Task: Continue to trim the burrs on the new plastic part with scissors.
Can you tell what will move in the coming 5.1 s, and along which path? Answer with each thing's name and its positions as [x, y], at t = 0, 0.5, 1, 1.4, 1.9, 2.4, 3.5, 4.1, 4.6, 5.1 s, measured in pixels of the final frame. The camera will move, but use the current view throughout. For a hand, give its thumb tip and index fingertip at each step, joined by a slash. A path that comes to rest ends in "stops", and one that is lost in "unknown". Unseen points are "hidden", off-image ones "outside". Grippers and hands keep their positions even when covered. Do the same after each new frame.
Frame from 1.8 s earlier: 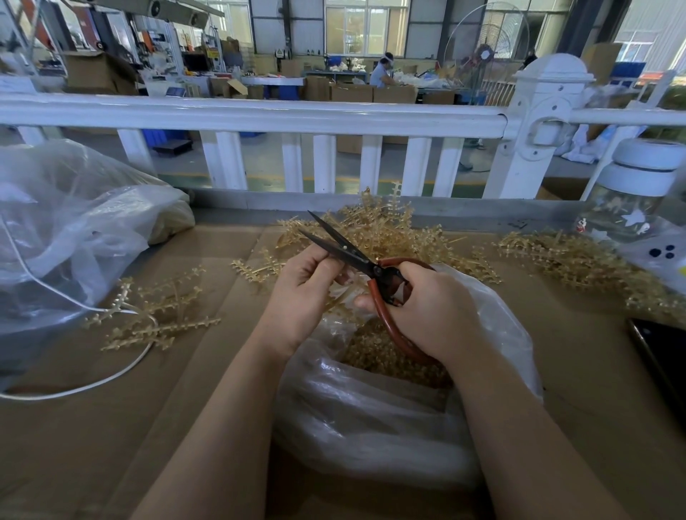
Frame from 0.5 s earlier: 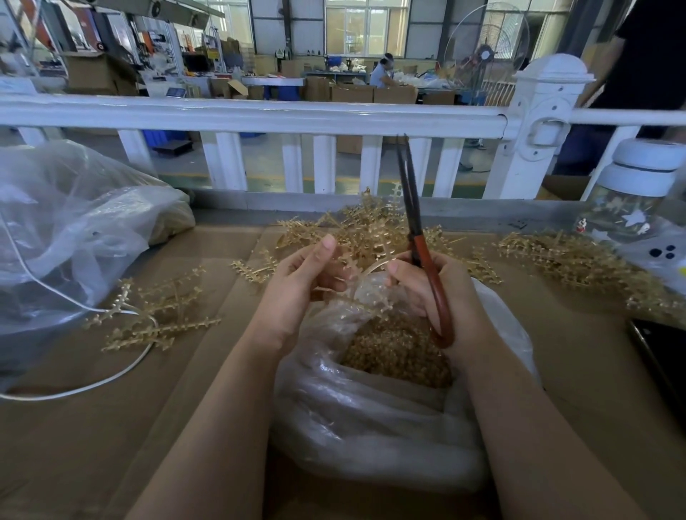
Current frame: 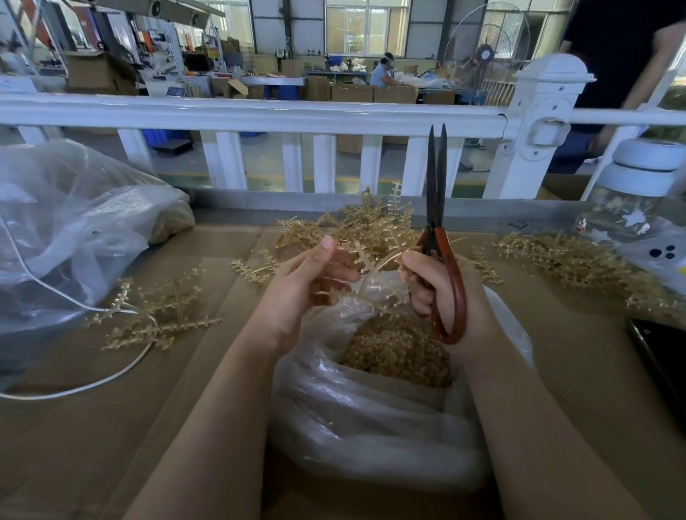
red-handled scissors: [435, 231] [443, 229] [424, 238] [410, 246] [419, 237] [386, 258] [377, 273] stops
golden plastic leafy sprig: [369, 274] [376, 277] [378, 281] [377, 300] [315, 243] [313, 238] [304, 232] [309, 233] [312, 240] [328, 252]
left hand: [333, 239]/[354, 257] [360, 294]/[366, 279] [355, 248]/[340, 213] [386, 285]/[377, 287] [316, 235]/[320, 244] [329, 254]/[321, 238] [331, 257]/[332, 246] [338, 258]/[335, 254] [330, 259]/[325, 250] [338, 263]/[346, 260]
right hand: [396, 254]/[401, 269] [406, 251]/[407, 263] [388, 265]/[396, 274] [379, 275]/[384, 278] [390, 252]/[396, 262] [356, 283]/[389, 268] [350, 296]/[379, 276] [355, 293]/[383, 273] [353, 296]/[384, 282] [353, 294]/[387, 274]

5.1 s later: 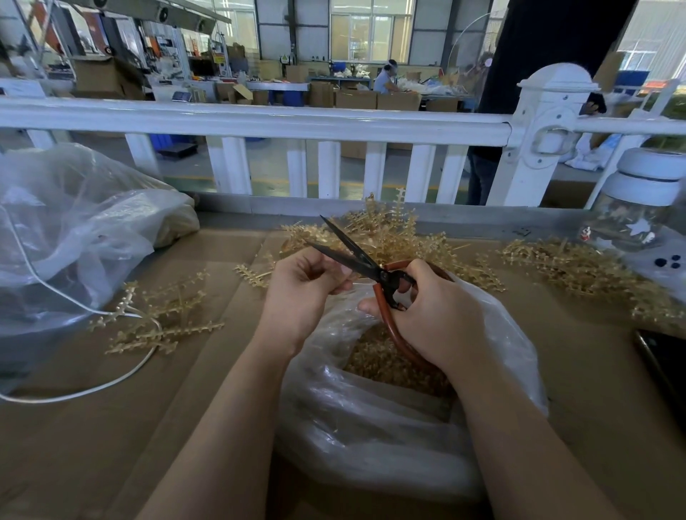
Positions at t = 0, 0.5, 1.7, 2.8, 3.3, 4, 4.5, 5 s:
red-handled scissors: [384, 277] [383, 276] [396, 256] [384, 273] [385, 274] [388, 267] [379, 271] [383, 275]
golden plastic leafy sprig: [332, 257] [337, 258] [351, 260] [333, 254] [334, 251] [361, 272] [354, 268] [339, 256]
left hand: [343, 269]/[351, 266] [341, 270]/[351, 268] [369, 268]/[364, 278] [344, 258]/[353, 262] [343, 253]/[351, 260] [370, 282]/[371, 286] [360, 271]/[361, 275] [348, 265]/[341, 270]
right hand: [358, 300]/[391, 281] [356, 300]/[392, 288] [375, 279]/[381, 288] [356, 298]/[397, 291] [361, 297]/[398, 297] [370, 284]/[380, 293] [368, 284]/[373, 285] [359, 294]/[394, 283]

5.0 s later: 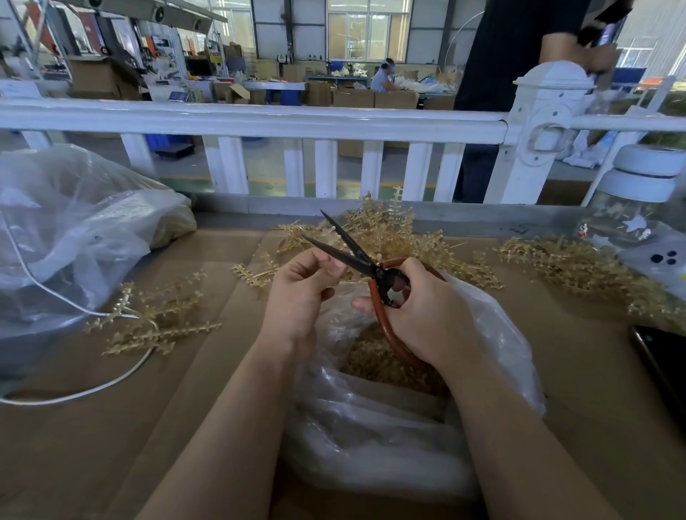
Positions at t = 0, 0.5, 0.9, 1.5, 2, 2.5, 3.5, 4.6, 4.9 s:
red-handled scissors: [379, 274] [379, 274] [380, 273] [382, 273] [382, 276] [382, 275] [380, 277] [387, 265] [403, 250]
golden plastic leafy sprig: [334, 255] [336, 256] [336, 253] [336, 253] [330, 250] [330, 253] [326, 251] [338, 267] [355, 268]
left hand: [344, 264]/[337, 269] [346, 266]/[347, 272] [347, 263]/[346, 269] [345, 266]/[345, 263] [334, 259]/[332, 263] [340, 263]/[339, 259] [331, 258]/[332, 266] [314, 258]/[321, 254] [326, 263]/[330, 255]
right hand: [355, 294]/[390, 282] [353, 298]/[391, 287] [353, 295]/[390, 285] [358, 295]/[386, 279] [356, 296]/[385, 283] [361, 297]/[386, 281] [355, 299]/[381, 280] [361, 290]/[382, 286] [373, 274]/[384, 280]

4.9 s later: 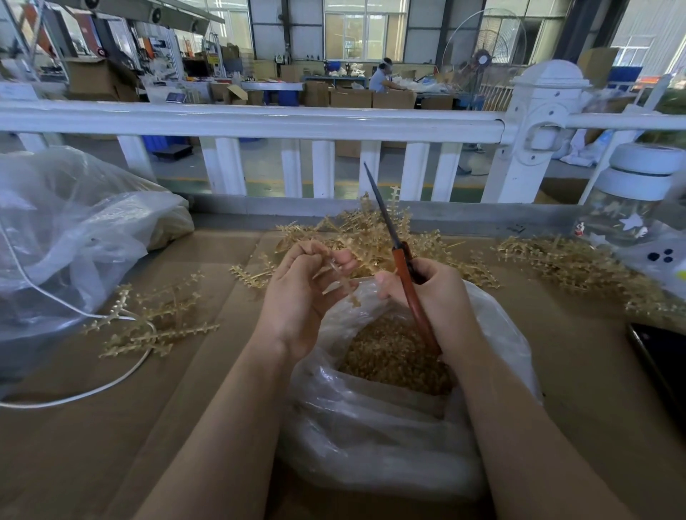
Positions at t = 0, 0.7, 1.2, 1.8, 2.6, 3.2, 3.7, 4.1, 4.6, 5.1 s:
red-handled scissors: [400, 250] [409, 240] [402, 245] [394, 255] [378, 273] stops
golden plastic leafy sprig: [352, 268] [346, 271] [344, 269] [302, 229] [297, 223] [299, 224] [303, 227] [311, 227] [312, 244] [316, 237]
left hand: [323, 263]/[326, 255] [375, 277]/[377, 278] [373, 281]/[373, 283] [333, 255]/[333, 254] [332, 254]/[331, 255] [334, 254]/[332, 256] [330, 257]/[333, 257] [324, 250]/[330, 250] [335, 264]/[344, 261] [335, 262]/[338, 262]
right hand: [370, 275]/[381, 281] [373, 271]/[387, 270] [370, 272]/[383, 270] [365, 277]/[385, 265] [355, 298]/[378, 280] [351, 297]/[378, 278] [352, 295]/[377, 282] [350, 296]/[376, 278] [350, 296]/[387, 284] [357, 295]/[386, 286]

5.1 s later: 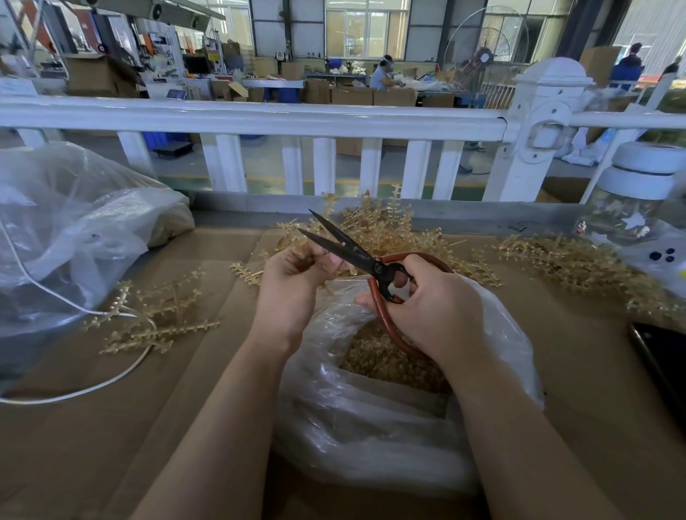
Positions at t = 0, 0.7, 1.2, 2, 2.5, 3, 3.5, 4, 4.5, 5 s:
golden plastic leafy sprig: [318, 234] [318, 232] [323, 247] [333, 271] [336, 272] [340, 272] [339, 272] [326, 272] [329, 273] [337, 275]
left hand: [337, 259]/[340, 260] [325, 252]/[326, 256] [331, 257]/[348, 246] [341, 261]/[342, 264] [341, 263]/[340, 268] [339, 258]/[338, 264] [344, 260]/[346, 260] [330, 255]/[336, 248] [334, 261]/[339, 253] [328, 255]/[334, 254]

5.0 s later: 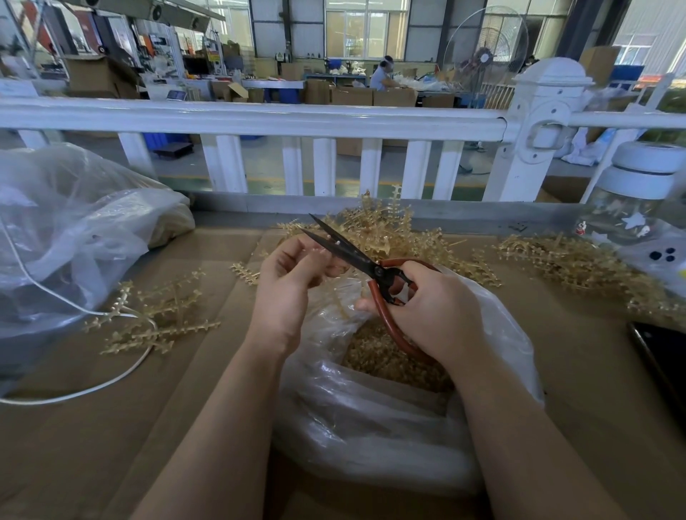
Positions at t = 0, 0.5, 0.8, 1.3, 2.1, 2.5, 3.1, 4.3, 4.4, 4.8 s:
red-handled scissors: [379, 273] [380, 275] [379, 274] [379, 273] [389, 262] [409, 245] [412, 244] [399, 250] [393, 252] [402, 247]
golden plastic leafy sprig: [338, 274] [336, 275] [335, 275] [335, 274] [324, 270] [342, 267] [348, 271] [353, 277] stops
left hand: [329, 255]/[334, 254] [325, 249]/[335, 252] [326, 247]/[334, 248] [331, 253]/[343, 251] [311, 247]/[322, 251] [323, 251]/[332, 258] [328, 254]/[338, 258] [348, 247]/[352, 294] [354, 239]/[352, 290] [366, 275]/[354, 281]
right hand: [356, 293]/[380, 280] [355, 294]/[382, 281] [358, 291]/[382, 280] [354, 294]/[380, 282] [365, 280]/[384, 285] [385, 261]/[388, 288] [388, 258]/[387, 284] [376, 275]/[378, 287] [372, 280]/[375, 288] [379, 275]/[380, 282]

